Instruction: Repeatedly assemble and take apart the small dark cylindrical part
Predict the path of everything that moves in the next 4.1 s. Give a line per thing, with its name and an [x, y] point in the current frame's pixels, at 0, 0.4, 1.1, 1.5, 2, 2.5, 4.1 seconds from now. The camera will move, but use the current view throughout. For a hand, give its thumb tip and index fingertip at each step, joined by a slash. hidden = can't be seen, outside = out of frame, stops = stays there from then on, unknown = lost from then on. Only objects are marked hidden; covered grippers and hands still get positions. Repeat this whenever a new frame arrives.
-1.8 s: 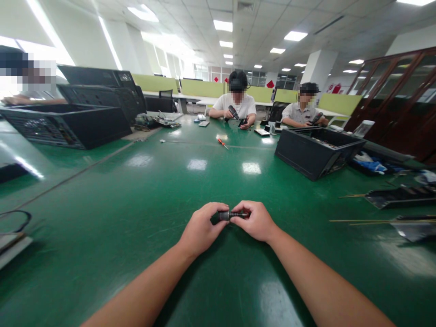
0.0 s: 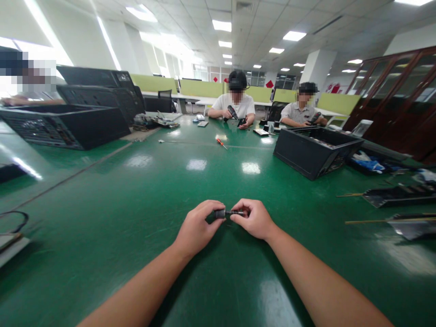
dark cylindrical part with shaft: [221, 213] [219, 213] [217, 211] [215, 211] [212, 209] [212, 208] outside
left hand: [221, 218]/[225, 210] [221, 217]/[223, 209] [219, 215]/[222, 207] [216, 214]/[218, 206] [215, 213]/[217, 205] [214, 211]/[215, 203] [169, 232]/[162, 217]
right hand: [232, 217]/[233, 215] [233, 216]/[234, 214] [235, 214]/[237, 212] [235, 215]/[237, 213] [236, 214]/[238, 211] [236, 214]/[238, 211] [230, 214]/[228, 207]

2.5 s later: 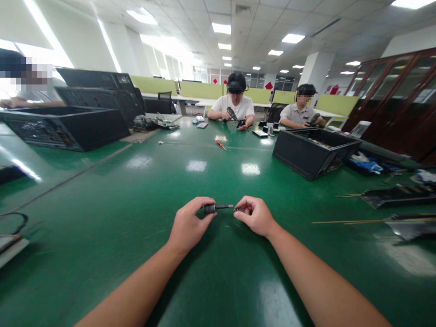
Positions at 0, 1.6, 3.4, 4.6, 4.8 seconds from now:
dark cylindrical part with shaft: [211, 209] outside outside hidden hidden
left hand: [213, 212]/[214, 204] [168, 232]/[161, 218] unknown
right hand: [235, 214]/[237, 212] [229, 215]/[227, 208] [228, 216]/[228, 196] stops

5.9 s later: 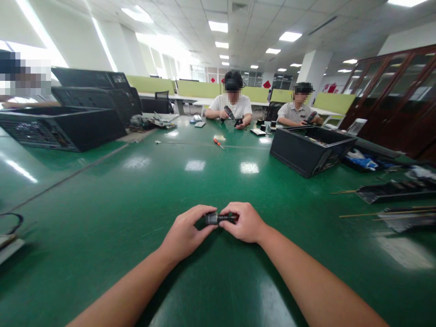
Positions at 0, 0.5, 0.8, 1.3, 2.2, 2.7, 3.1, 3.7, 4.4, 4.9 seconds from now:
dark cylindrical part with shaft: [213, 219] [213, 220] [213, 220] [212, 219] [210, 217] [208, 216] [207, 215] [204, 214] [170, 204] [123, 233]
small dark coil spring: [225, 217] [227, 218] [227, 218] [227, 218] [226, 216] [230, 215] [232, 213] [234, 211] [237, 199] [236, 199]
left hand: [215, 224]/[216, 212] [216, 224]/[218, 216] [215, 224]/[217, 216] [215, 223]/[217, 216] [212, 221]/[215, 214] [210, 219]/[213, 212] [209, 219]/[212, 211] [208, 218]/[210, 209] [173, 203]/[174, 199] unknown
right hand: [222, 224]/[219, 219] [222, 224]/[221, 221] [222, 224]/[222, 221] [223, 222]/[223, 220] [224, 221]/[224, 219] [226, 220]/[226, 218] [227, 218]/[227, 216] [229, 216]/[229, 214] [235, 202]/[235, 202] [233, 204]/[233, 203]

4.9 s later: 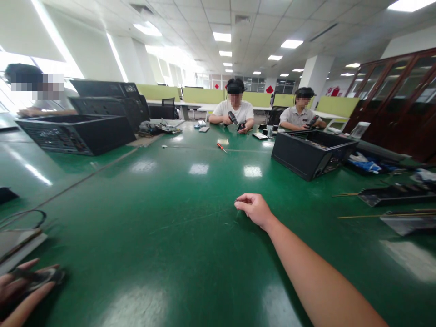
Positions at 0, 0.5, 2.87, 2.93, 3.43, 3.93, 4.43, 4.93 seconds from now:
dark cylindrical part with shaft: [135, 229] [46, 281] [46, 281] [46, 281] [119, 227] [160, 195] [210, 213] [215, 214]
small dark coil spring: [237, 200] [235, 199] hidden hidden hidden hidden [220, 213] [227, 215]
right hand: [235, 205]/[235, 204] [238, 197]/[234, 202] [238, 202]/[233, 199] [238, 202]/[233, 199] [238, 202]/[233, 199] [234, 205]/[232, 195] [227, 224]/[223, 205] [223, 221]/[220, 215]

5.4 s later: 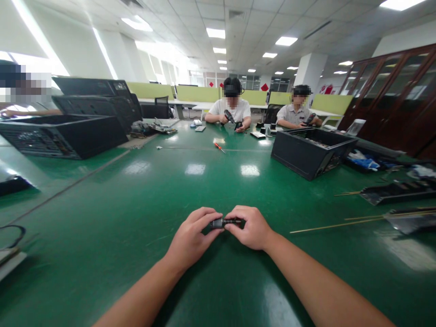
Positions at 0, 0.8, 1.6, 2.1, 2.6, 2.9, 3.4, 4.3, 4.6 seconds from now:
dark cylindrical part with shaft: [217, 223] [216, 223] [212, 221] [211, 221] [210, 220] stops
left hand: [221, 228]/[222, 218] [218, 227]/[221, 218] [215, 226]/[217, 216] [214, 226]/[216, 216] [213, 225]/[215, 215] stops
right hand: [227, 227]/[224, 224] [227, 227]/[224, 225] [229, 224]/[226, 223] [226, 224]/[228, 223] [227, 223]/[229, 222] [228, 222]/[230, 222] [229, 221]/[231, 220] stops

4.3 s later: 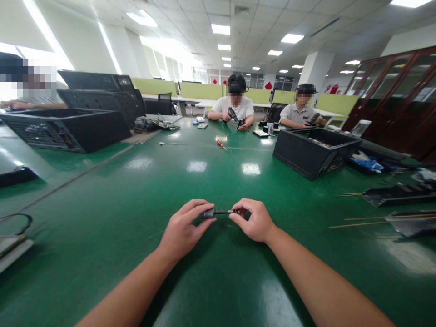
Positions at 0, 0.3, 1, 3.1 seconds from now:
dark cylindrical part with shaft: [208, 213] [208, 213] [207, 212] outside
left hand: [213, 218]/[215, 208] [213, 217]/[214, 208] [213, 218]/[214, 208] [198, 245]/[193, 216]

